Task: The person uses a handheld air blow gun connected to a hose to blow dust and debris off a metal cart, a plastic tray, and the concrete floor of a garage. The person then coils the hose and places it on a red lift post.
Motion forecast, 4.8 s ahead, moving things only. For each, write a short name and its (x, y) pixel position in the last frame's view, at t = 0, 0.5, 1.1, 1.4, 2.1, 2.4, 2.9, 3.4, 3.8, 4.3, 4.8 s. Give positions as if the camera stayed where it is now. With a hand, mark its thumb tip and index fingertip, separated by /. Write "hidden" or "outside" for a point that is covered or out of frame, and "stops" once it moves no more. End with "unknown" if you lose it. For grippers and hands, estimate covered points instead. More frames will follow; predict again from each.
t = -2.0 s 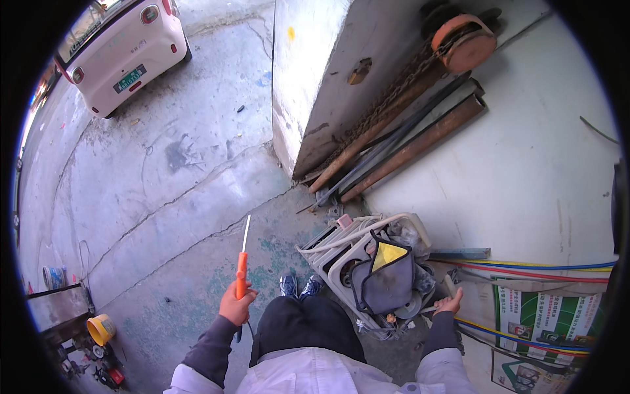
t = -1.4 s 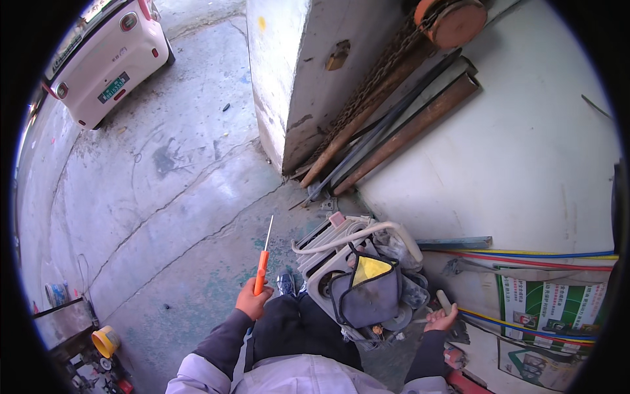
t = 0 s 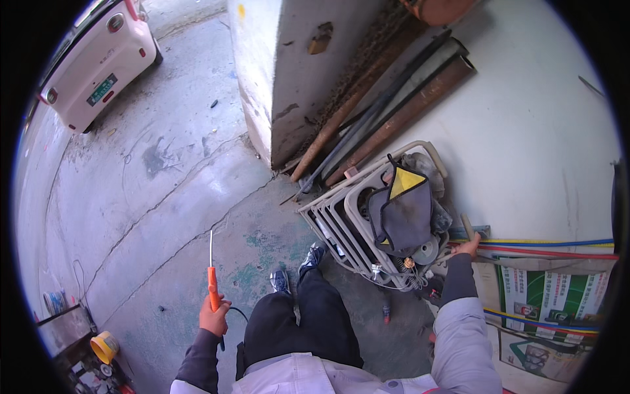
orange air blow gun: (213, 286) (229, 267) (225, 270) (211, 266) (204, 264) (256, 258) (268, 298) (230, 330) (238, 318) (216, 330) (217, 319)
blue air hose: (239, 312) (243, 333) (244, 338) (233, 347) (207, 339) (246, 345) (284, 375) (279, 381) (280, 353) (235, 337) (223, 307)
tiered metal cart: (374, 225) (402, 214) (398, 211) (398, 211) (398, 211) (398, 211) (402, 208) (388, 199) (391, 204) (390, 210) (390, 213)
left hand: (226, 304)/(222, 296) (240, 292)/(236, 285) (240, 292)/(235, 281) (225, 292)/(221, 281) (216, 295)/(212, 282) (262, 290)/(258, 281) (281, 320)/(276, 311) (250, 345)/(243, 337) (259, 337)/(251, 326) (233, 345)/(226, 336) (231, 335)/(224, 325)
right hand: (480, 232)/(467, 238) (431, 261)/(422, 270) (397, 309)/(388, 317) (374, 317)/(370, 323) (371, 319)/(364, 322) (366, 339)/(357, 346) (461, 225)/(468, 221) (461, 206)/(466, 205) (466, 207)/(474, 202) (473, 208)/(479, 206) (479, 212)/(485, 210)

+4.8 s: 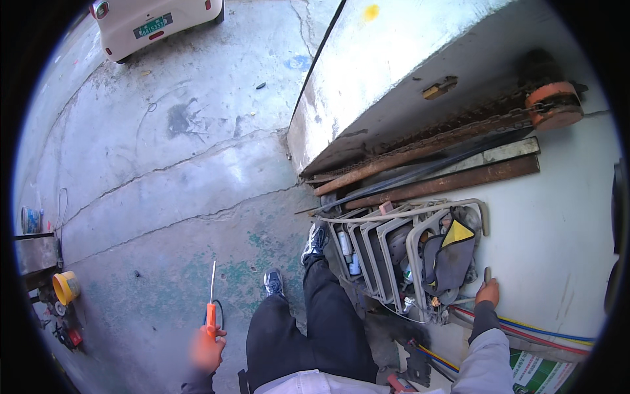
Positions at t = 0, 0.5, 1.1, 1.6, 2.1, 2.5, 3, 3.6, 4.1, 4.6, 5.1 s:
orange air blow gun: (211, 320) (248, 315) (360, 338) (405, 347) (403, 342) (395, 347) (396, 344) (400, 346) (417, 365) (442, 366) (467, 362)
blue air hose: (220, 310) (212, 305) (272, 365) (347, 386) (347, 393) outside outside outside outside outside outside
left hand: (223, 342)/(217, 328) (253, 333)/(243, 322) (353, 359)/(343, 341) outside/(294, 392) outside outside outside outside outside outside outside
right hand: (486, 283)/(491, 283) (486, 281)/(491, 282) (356, 340)/(344, 339) (413, 341)/(398, 343) (408, 337)/(394, 339) (397, 343)/(383, 345) (396, 340)/(386, 345) (398, 345)/(388, 349) (419, 363)/(410, 366) (438, 368)/(428, 370) (471, 362)/(456, 363)

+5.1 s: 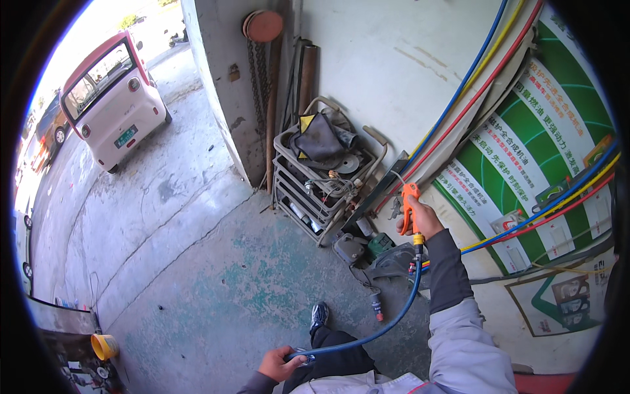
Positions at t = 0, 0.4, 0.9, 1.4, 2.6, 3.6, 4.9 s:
orange air blow gun: (409, 202) (398, 184) (390, 176) (380, 180) (364, 182) (370, 192) (323, 137)
blue air hose: (376, 335) (368, 321) (368, 302) (366, 297) (361, 301) (356, 300) (324, 247)
left hand: (306, 359)/(298, 358) (301, 353)/(291, 357) (301, 342)/(291, 348) (299, 330)/(286, 337) (295, 329)/(283, 335) (277, 315)/(267, 319) (265, 296)/(256, 308)
right hand: (411, 196)/(403, 214) (397, 174)/(393, 191) (388, 165)/(385, 182) (376, 170)/(375, 187) (361, 174)/(360, 191) (366, 181)/(366, 198) (317, 130)/(319, 142)

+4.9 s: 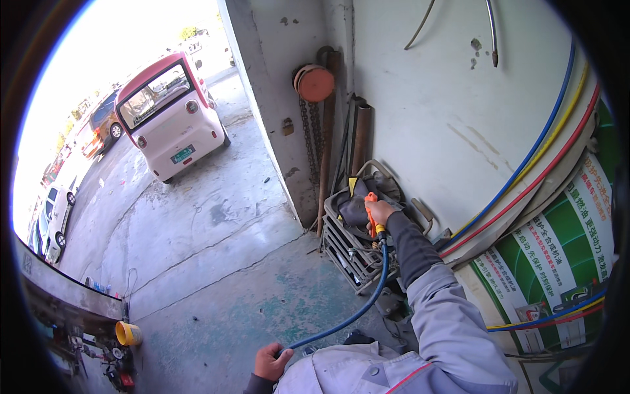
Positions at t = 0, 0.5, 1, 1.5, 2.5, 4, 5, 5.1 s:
orange air blow gun: (371, 209) (382, 225) (394, 224) (408, 230) (404, 232) (416, 248) (429, 258) (425, 260)
blue air hose: (352, 319) (370, 327) (375, 324) (376, 310) (383, 316) (402, 332) (406, 337) (405, 340)
gray and yellow cloth: (356, 205) (356, 205) (356, 205) (360, 202) (351, 187) (363, 202) (359, 207) (359, 207)
left hand: (292, 351)/(283, 358) (305, 345)/(298, 346) (311, 311)/(314, 314) (367, 226)/(359, 214) (350, 181)/(351, 180) (369, 215)/(367, 210) (368, 229)/(367, 219) (367, 229)/(367, 221)
right hand: (365, 201)/(367, 213) (379, 218)/(378, 231) (393, 216)/(389, 231) (409, 222)/(400, 234) (402, 223)/(398, 240) (415, 241)/(410, 258) (428, 249)/(424, 266) (424, 253)/(421, 270)

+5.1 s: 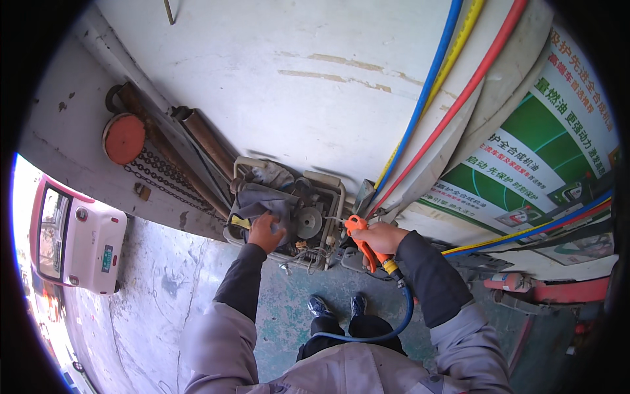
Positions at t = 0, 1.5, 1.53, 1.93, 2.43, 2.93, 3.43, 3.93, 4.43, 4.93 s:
orange air blow gun: (360, 237) (351, 240) (347, 242) (287, 237) (281, 251) (280, 247) (273, 256) (265, 242) (267, 233) (281, 218)
blue air hose: (392, 334) (391, 312) (389, 314) (328, 331) (308, 336) (306, 338) (313, 345) (312, 345) (317, 335) (327, 330)
gray and yellow cloth: (262, 209) (249, 255) stops
left hand: (283, 232)/(276, 222) (375, 348)/(384, 348) (373, 350)/(382, 350) (329, 370)/(341, 361) (309, 373)/(315, 363) (307, 378)/(310, 368) (315, 387)/(316, 375) (308, 390)/(311, 389) (306, 386)/(311, 382) (320, 389)/(324, 384)
right hand: (354, 233)/(363, 250) (341, 234)/(345, 241) (336, 236)/(340, 243) (275, 240)/(285, 242) (274, 253)/(278, 260) (273, 249)/(278, 256) (266, 258)/(273, 263) (259, 242)/(266, 248) (260, 234)/(266, 239) (273, 220)/(279, 225)

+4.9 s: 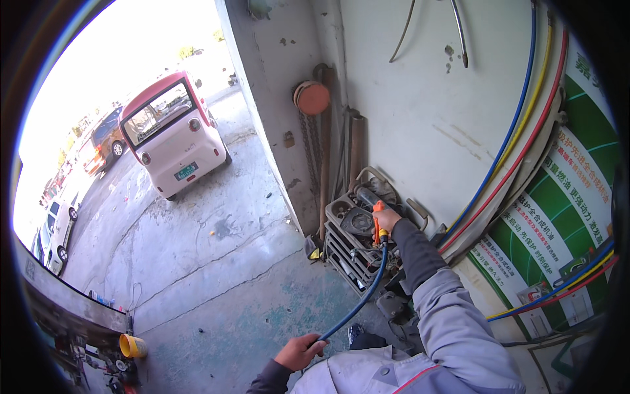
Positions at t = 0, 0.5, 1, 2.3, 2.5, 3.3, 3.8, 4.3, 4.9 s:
orange air blow gun: (378, 216) (395, 225) (409, 231) (437, 241) (427, 242) (416, 264) (411, 258) (392, 237) (397, 211)
blue air hose: (361, 304) (367, 338) (370, 340) (405, 344) (399, 347) (389, 358) (378, 351) (371, 341) (371, 318)
left hand: (322, 344)/(325, 345) (311, 385)/(309, 385) (304, 380)/(301, 379) (326, 359)/(324, 358) (321, 363)/(318, 360) (309, 365)/(307, 362) (297, 363)/(297, 361) (290, 353)/(290, 353) (293, 333)/(293, 335)
right hand: (373, 213)/(373, 220) (392, 218)/(391, 226) (409, 221)/(407, 229) (437, 234)/(433, 248) (423, 240)/(421, 253) (414, 259)/(412, 270) (410, 251)/(405, 262) (392, 230)/(390, 244) (397, 204)/(394, 218)

